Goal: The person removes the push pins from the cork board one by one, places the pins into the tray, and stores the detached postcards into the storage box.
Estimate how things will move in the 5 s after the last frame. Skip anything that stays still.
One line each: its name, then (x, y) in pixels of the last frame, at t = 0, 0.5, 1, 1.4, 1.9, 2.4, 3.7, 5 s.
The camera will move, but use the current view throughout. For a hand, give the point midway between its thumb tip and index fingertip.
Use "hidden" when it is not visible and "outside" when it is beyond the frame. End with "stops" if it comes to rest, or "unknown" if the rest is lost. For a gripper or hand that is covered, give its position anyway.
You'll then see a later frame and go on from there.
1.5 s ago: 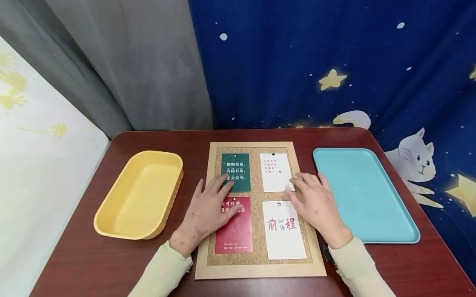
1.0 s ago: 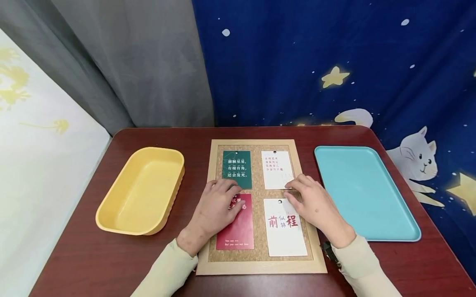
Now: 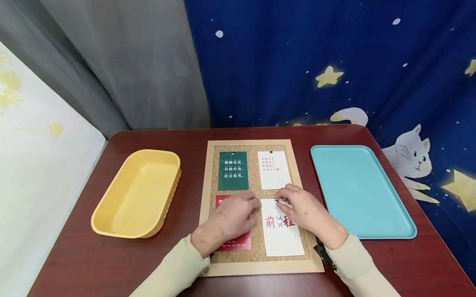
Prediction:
left hand: (255, 213) (258, 218) (260, 217) stops
right hand: (273, 203) (271, 204) (271, 202) (271, 202) (272, 202) (273, 202) (274, 202) (307, 175)

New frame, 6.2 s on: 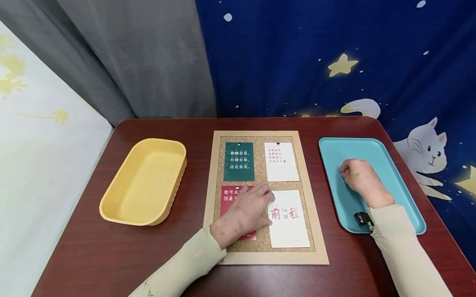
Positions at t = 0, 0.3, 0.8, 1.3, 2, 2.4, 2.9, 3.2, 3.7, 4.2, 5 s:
white postcard with large red characters: (289, 219) (289, 219) (289, 219) (289, 219) (289, 219) (288, 218) (287, 216) (287, 215) (282, 210) (276, 202) (266, 196)
left hand: (269, 212) (268, 212) (269, 210) (271, 209) (272, 240) (272, 235) (270, 237) (271, 225) (266, 206) (256, 203) (246, 203)
right hand: (338, 173) (337, 173) (318, 169) (294, 185) (290, 189) (290, 190) (292, 191) (293, 190) (291, 185) (288, 179) (279, 175)

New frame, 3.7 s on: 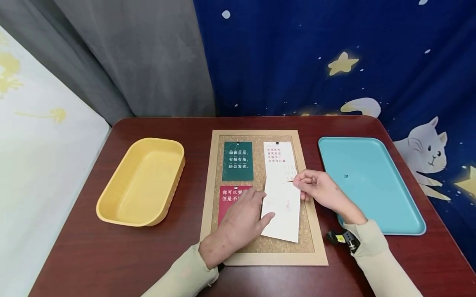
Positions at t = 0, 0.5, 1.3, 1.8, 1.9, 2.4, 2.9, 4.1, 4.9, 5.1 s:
white postcard with large red characters: (281, 210) (275, 203) (265, 196) (257, 194) (256, 195) (252, 195) (250, 193) (224, 184) (197, 180) (190, 179)
left hand: (266, 207) (255, 204) (244, 204) (237, 202) (236, 202) (232, 202) (230, 200) (200, 191) (172, 185) (165, 185)
right hand: (290, 185) (288, 180) (278, 175) (272, 172) (271, 171) (268, 172) (266, 171) (239, 162) (214, 156) (208, 155)

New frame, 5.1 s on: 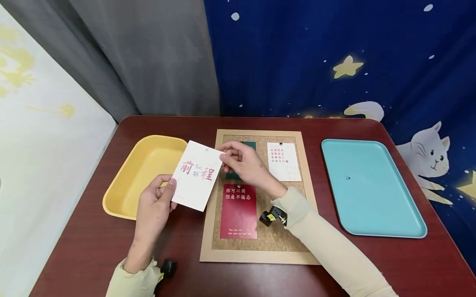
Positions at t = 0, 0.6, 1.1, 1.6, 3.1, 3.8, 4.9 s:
white postcard with large red characters: (196, 176) (186, 172) (175, 171) (164, 173) (149, 178) (151, 182) (159, 189)
left hand: (172, 181) (159, 178) (146, 178) (133, 179) (122, 180) (127, 185) (139, 190)
right hand: (214, 153) (203, 153) (192, 152) (181, 155) (167, 159) (164, 161) (171, 170)

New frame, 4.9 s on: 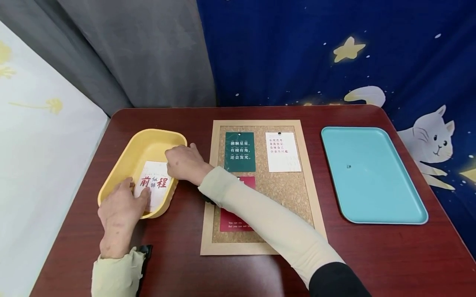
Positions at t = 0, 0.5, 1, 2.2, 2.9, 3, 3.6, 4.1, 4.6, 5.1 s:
left hand: (134, 187) (137, 188) (135, 187) (127, 177) (174, 182) (183, 185) (214, 202) (221, 213) stops
right hand: (166, 165) (166, 167) (163, 165) (192, 158) (208, 172) (210, 173) (219, 177) (226, 181) (229, 181) (231, 181)

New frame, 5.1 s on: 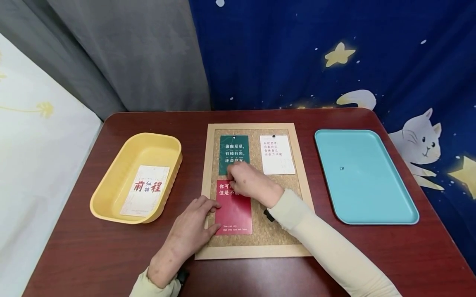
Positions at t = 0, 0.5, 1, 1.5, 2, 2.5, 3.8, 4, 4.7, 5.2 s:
white push pin: (232, 181) (231, 181) (231, 181) (230, 180) (231, 179) (243, 168) hidden hidden hidden hidden
right hand: (226, 183) (225, 185) (226, 185) (225, 183) (227, 180) (240, 170) (296, 151) (303, 153) (321, 157) (324, 162)

